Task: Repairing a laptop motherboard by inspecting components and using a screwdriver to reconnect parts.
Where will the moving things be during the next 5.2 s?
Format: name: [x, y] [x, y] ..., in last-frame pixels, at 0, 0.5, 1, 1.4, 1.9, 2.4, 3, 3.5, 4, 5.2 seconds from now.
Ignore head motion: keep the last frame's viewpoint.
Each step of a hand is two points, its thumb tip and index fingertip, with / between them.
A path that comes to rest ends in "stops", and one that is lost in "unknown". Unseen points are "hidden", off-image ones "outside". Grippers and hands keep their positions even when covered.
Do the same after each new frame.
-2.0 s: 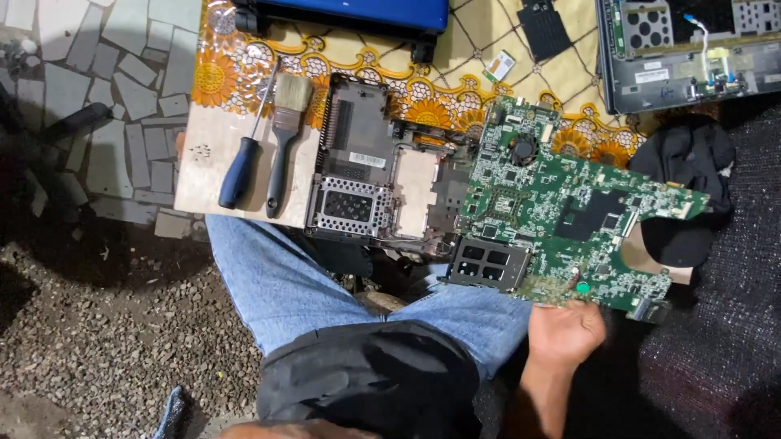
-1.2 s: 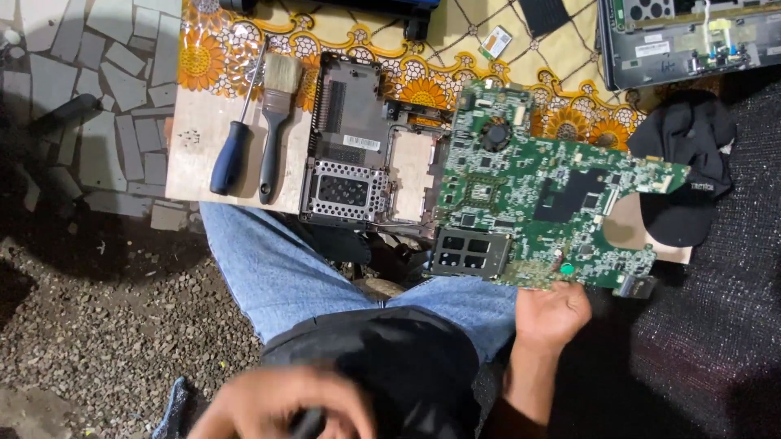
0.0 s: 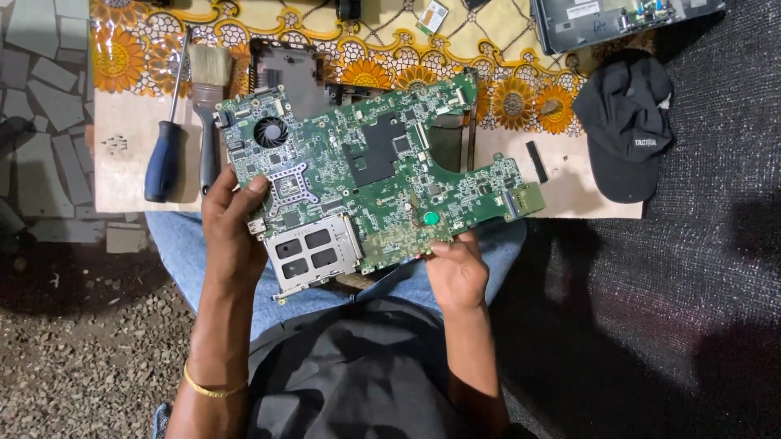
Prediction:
green laptop motherboard: [366, 183] [362, 183] [370, 189] [367, 189] [364, 189] [362, 192] [368, 186] [372, 173] [413, 239] [405, 228]
left hand: [262, 178]/[260, 160] [260, 180]/[260, 160] [268, 179]/[264, 159] [262, 183]/[256, 153] [259, 187]/[251, 155] [261, 195]/[251, 152] [274, 203]/[258, 147] [300, 232]/[282, 186] [304, 288]/[330, 271] [280, 267]/[320, 251]
right hand: [440, 252]/[440, 213] [434, 259]/[430, 210] [448, 251]/[446, 219] [452, 254]/[449, 224] [449, 253]/[446, 220] [448, 256]/[444, 222] [459, 249]/[460, 231] [486, 218]/[443, 200] [528, 194]/[504, 170] [492, 173]/[482, 136]

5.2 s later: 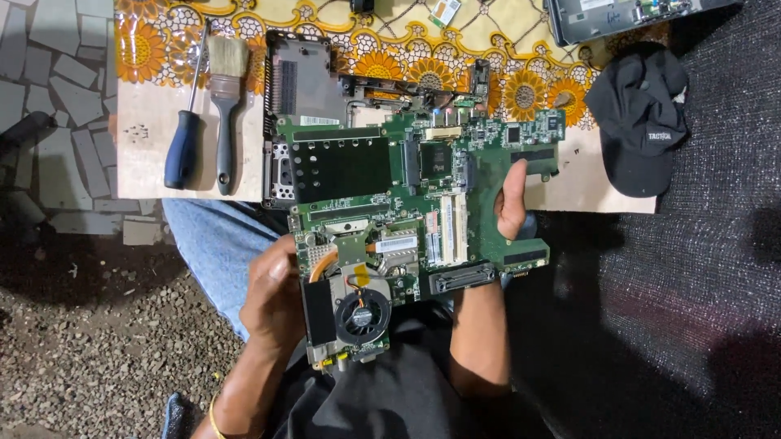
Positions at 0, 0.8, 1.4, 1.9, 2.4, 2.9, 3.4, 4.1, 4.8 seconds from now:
green laptop motherboard: [415, 226] [438, 225] [420, 229] [438, 263] [538, 280] [462, 309] [442, 245] [391, 241] [391, 264]
small wireless card with white label: [444, 11] [444, 11] [444, 11] [444, 11] [444, 11] [468, 15] [489, 19] [412, 225] [387, 213]
left hand: [289, 266]/[328, 249] [310, 274]/[322, 271] [297, 233]/[315, 219] [355, 252]/[361, 224] [401, 71]/[403, 75] outside [457, 44]/[454, 23] [393, 244]/[390, 241] [354, 234]/[373, 205]
right hand: [503, 169]/[493, 130] [546, 192]/[527, 139] [524, 209]/[518, 191] [480, 284]/[477, 279] [570, 312]/[566, 292] [492, 345]/[495, 331] [482, 273]/[476, 260] [420, 234]/[404, 235] [425, 245]/[406, 240]

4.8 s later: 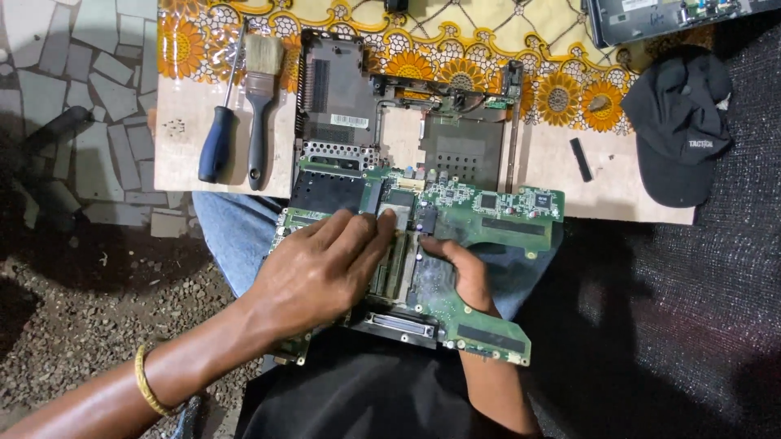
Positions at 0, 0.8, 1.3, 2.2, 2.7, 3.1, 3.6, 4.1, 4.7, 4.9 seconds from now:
green laptop motherboard: [409, 266] [404, 276] [407, 280] [413, 279] [415, 288] [420, 294] [424, 293] [418, 294] [447, 259] [429, 249]
small wireless card with white label: [395, 218] [400, 220] [399, 216] [404, 223] [404, 232] [407, 238] [413, 239] [413, 235] [470, 213] [447, 206]
left hand: [369, 235]/[388, 208] [385, 247]/[386, 254] [386, 243]/[387, 251] [389, 249]/[391, 256] [397, 265]/[400, 238] [395, 265]/[408, 236] [394, 262]/[413, 237] [405, 266]/[413, 235] [346, 275]/[340, 243] [334, 260]/[328, 234]
right hand: [444, 249]/[425, 243] [425, 263]/[418, 256] [428, 263]/[422, 259] [433, 276]/[428, 267] [437, 287]/[426, 280] [449, 296]/[434, 301] [447, 298]/[438, 292] [453, 288]/[440, 279] [491, 242]/[486, 234] [504, 244]/[485, 239]

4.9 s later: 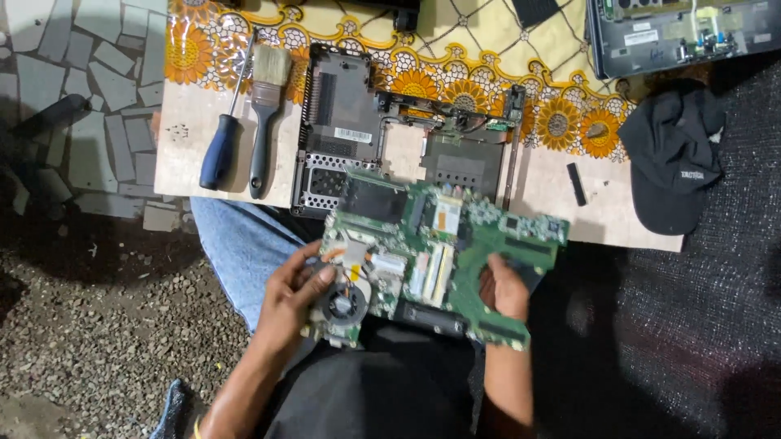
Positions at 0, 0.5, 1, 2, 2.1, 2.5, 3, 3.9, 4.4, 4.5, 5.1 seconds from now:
green laptop motherboard: [427, 259] [408, 176] [405, 167] [411, 161] stops
small wireless card with white label: [447, 217] [420, 136] [420, 125] stops
tiny screw: hidden hidden hidden hidden hidden hidden hidden [509, 153] [467, 111] [457, 110] hidden
left hand: [334, 268]/[327, 241] [317, 193]/[304, 178] [313, 187]/[302, 173] [397, 128]/[416, 130] [393, 132]/[418, 130] [382, 132]/[414, 125] [384, 141]/[421, 126] [377, 141]/[418, 130] [378, 140]/[417, 130] [378, 139]/[417, 130] [323, 148]/[344, 121]
right hand: [500, 256]/[481, 249] [508, 217]/[498, 195] [502, 195]/[495, 183] [611, 178]/[628, 166] [610, 178]/[625, 167] [606, 177]/[614, 173] [613, 176]/[620, 171] [510, 149]/[515, 145] [467, 115]/[471, 102] [464, 113]/[463, 101] [488, 102]/[485, 100]

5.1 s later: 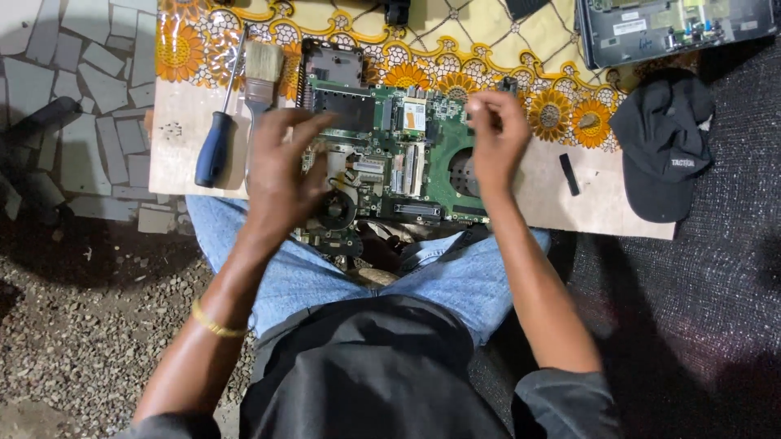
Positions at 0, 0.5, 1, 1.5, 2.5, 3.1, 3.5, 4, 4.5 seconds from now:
blue-handled screwdriver: [222, 117] [218, 121] [280, 216] [354, 250] [336, 243] [358, 249] [364, 252] [381, 247] [335, 218]
tiny screw: hidden hidden hidden [458, 160] [461, 166] [466, 173] [463, 176] [465, 170] [431, 145]
left hand: [314, 145]/[334, 118] [222, 158]/[198, 147] [262, 245]/[271, 226] [341, 279]/[338, 255] [299, 284]/[268, 260] [330, 292]/[287, 273] [342, 296]/[303, 277] [367, 296]/[333, 274] [307, 258]/[245, 250]
right hand: [476, 99]/[473, 98] [483, 151]/[490, 132] [465, 166]/[464, 160] [466, 163]/[460, 158] [472, 168]/[462, 163] [481, 165]/[467, 176] [475, 166]/[463, 175] [490, 157]/[464, 167] [465, 145]/[449, 140]

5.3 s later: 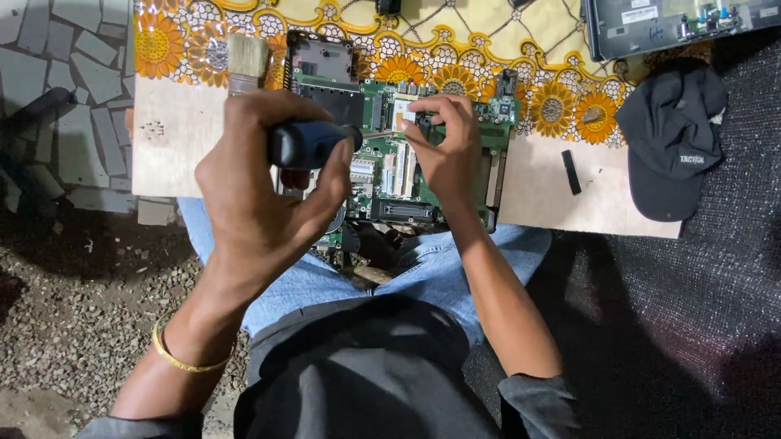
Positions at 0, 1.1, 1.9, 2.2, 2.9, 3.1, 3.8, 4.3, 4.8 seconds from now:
blue-handled screwdriver: [344, 139] [357, 113] [362, 109] [364, 110] [387, 103] [399, 110] [399, 121] [397, 130] [400, 139]
tiny screw: [404, 133] [406, 131] [413, 126] [407, 128] [452, 103] [459, 102] [454, 114] [465, 117] [476, 120]
left hand: [347, 135]/[309, 104] [372, 109]/[346, 77] [373, 106]/[350, 69] [376, 113]/[354, 71] [386, 102]/[354, 62] [386, 111]/[349, 64] [384, 122]/[346, 75] [380, 133]/[333, 83] [379, 147]/[322, 99]
right hand: [397, 124]/[412, 113] [400, 123]/[411, 110] [409, 124]/[411, 104] [401, 128]/[412, 107] [464, 102]/[451, 86] [467, 114]/[463, 92] [461, 122]/[456, 102] [477, 117]/[482, 92] [487, 122]/[482, 115]

